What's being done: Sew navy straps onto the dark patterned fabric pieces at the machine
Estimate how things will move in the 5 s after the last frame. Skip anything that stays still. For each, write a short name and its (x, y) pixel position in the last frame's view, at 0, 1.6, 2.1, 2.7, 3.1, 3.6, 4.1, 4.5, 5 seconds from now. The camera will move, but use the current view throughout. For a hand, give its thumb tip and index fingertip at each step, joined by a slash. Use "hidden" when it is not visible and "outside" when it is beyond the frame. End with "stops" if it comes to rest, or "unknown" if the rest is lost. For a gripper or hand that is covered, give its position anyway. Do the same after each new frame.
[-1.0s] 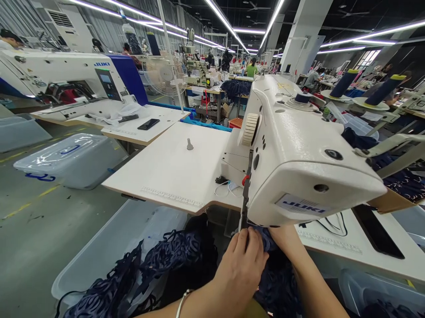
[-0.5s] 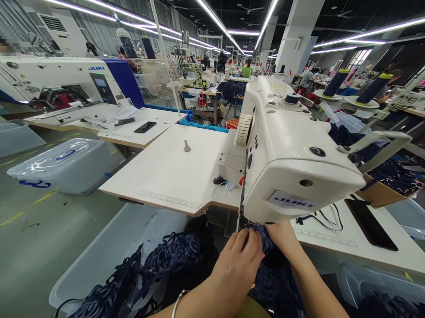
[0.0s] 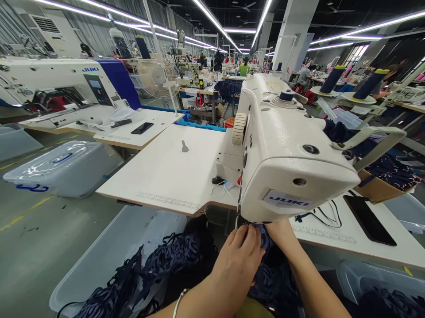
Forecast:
navy patterned fabric piece: (274, 276) (239, 254) (278, 283) (258, 295) (260, 296) (259, 301) (269, 295) (267, 293) (269, 296)
navy strap with slider: hidden hidden (351, 231) (257, 255) (259, 260) (263, 266) (260, 254) (272, 252) (282, 276)
left hand: (262, 248)/(260, 230) (191, 232)/(187, 223) (210, 236)/(211, 237) (247, 257)/(251, 259) (251, 265)/(258, 268) (256, 279)/(268, 285) (256, 271)/(257, 256) (261, 264)/(259, 260) (255, 264)/(260, 262)
right hand: (260, 209)/(252, 211) (276, 198)/(272, 199) (357, 231)/(345, 231) (264, 262)/(260, 265) (262, 262)/(258, 269) (264, 254)/(256, 261) (268, 259)/(263, 254) (269, 273)/(258, 258) (267, 268)/(271, 269)

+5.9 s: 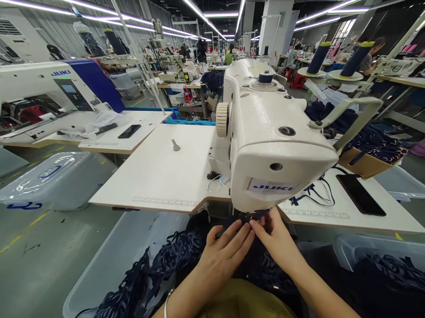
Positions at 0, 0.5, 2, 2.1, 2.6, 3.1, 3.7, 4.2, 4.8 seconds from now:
navy patterned fabric piece: (264, 265) (270, 256) (267, 271) (267, 271) (265, 269) (270, 261) (268, 259) (269, 260) (264, 253)
navy strap with slider: (258, 216) (255, 216) (275, 241) (276, 244) (265, 221) (255, 217) (254, 217) (255, 218) (251, 214)
left hand: (243, 245)/(254, 235) (249, 238)/(255, 227) (254, 240)/(257, 235) (255, 240)/(258, 237) (248, 237)/(248, 228) (244, 241)/(255, 231) (249, 236)/(252, 219) stops
right hand: (253, 220)/(254, 213) (258, 206)/(257, 211) (263, 241)/(260, 241) (264, 241)/(261, 243) (257, 228)/(255, 229) (257, 205)/(254, 206) (254, 199)/(246, 198) (254, 199)/(247, 204) (249, 212)/(247, 213)

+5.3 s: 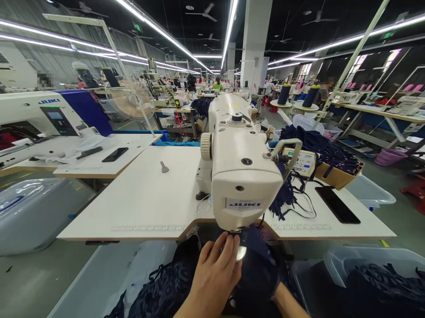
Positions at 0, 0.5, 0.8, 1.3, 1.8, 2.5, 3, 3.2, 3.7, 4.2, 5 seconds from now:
navy patterned fabric piece: (258, 269) (270, 301) (260, 293) (261, 289) (258, 291) (252, 279) (255, 277) (256, 276) (252, 275) (251, 274) (253, 278)
left hand: (237, 256)/(240, 238) (201, 283)/(208, 288) (237, 289)/(239, 274) (248, 284)/(243, 283) (252, 301)/(242, 261) (232, 260)/(246, 247) (229, 252)/(236, 237) (228, 252)/(236, 235) (226, 252)/(235, 235) (230, 252)/(236, 236) (234, 262)/(242, 245)

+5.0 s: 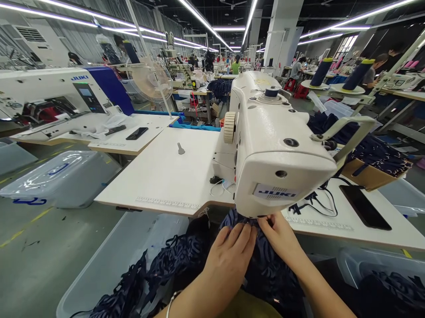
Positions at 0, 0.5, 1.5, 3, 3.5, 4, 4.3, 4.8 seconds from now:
navy patterned fabric piece: (266, 263) (265, 263) (261, 248) (264, 260) (275, 269) (270, 268) (266, 266) (265, 265)
navy strap with slider: hidden hidden hidden (281, 221) (281, 215) (255, 223) stops
left hand: (248, 245)/(256, 231) (247, 240)/(253, 225) (242, 241)/(251, 224) (248, 247)/(248, 229) (264, 257)/(255, 235) (241, 238)/(252, 234) (245, 241)/(256, 236) (247, 243)/(260, 239)
right hand: (259, 215)/(262, 218) (258, 212)/(259, 214) (287, 192)/(285, 195) (269, 234)/(268, 239) (275, 216)/(275, 223) (260, 217)/(263, 219) (259, 216)/(258, 215) (259, 216)/(258, 215)

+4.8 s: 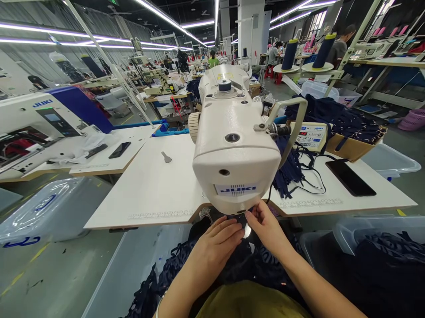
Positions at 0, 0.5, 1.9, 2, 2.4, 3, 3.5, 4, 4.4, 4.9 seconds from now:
left hand: (237, 241)/(248, 233) (232, 239)/(243, 230) (241, 238)/(248, 227) (241, 237)/(247, 226) (243, 233)/(245, 220) (243, 233)/(245, 218) (247, 240)/(241, 221) (248, 240)/(245, 223) (248, 237)/(246, 219) (249, 237)/(246, 218)
right hand: (246, 211)/(246, 209) (247, 211)/(248, 212) (244, 204)/(244, 201) (244, 205)/(244, 202) (243, 202)/(236, 197) (243, 202)/(236, 202) (240, 205)/(239, 206) (244, 204)/(237, 206) (245, 203)/(236, 202) (245, 204)/(239, 207)

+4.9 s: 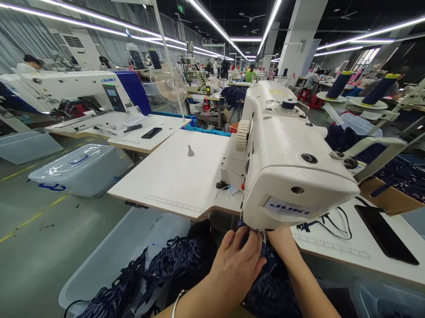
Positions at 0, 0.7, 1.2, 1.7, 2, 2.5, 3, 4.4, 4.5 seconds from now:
navy patterned fabric piece: (272, 283) (263, 274) (249, 257) (255, 280) (264, 313) (269, 284) (270, 284) (270, 259) (270, 259)
left hand: (264, 257)/(263, 235) (264, 261)/(261, 239) (273, 287)/(269, 274) (273, 305)/(258, 300) outside/(269, 282) (256, 263)/(265, 248) (259, 256)/(265, 241) (287, 305)/(264, 241) (281, 291)/(266, 241)
right hand: (261, 220)/(253, 221) (264, 255)/(262, 262) unknown

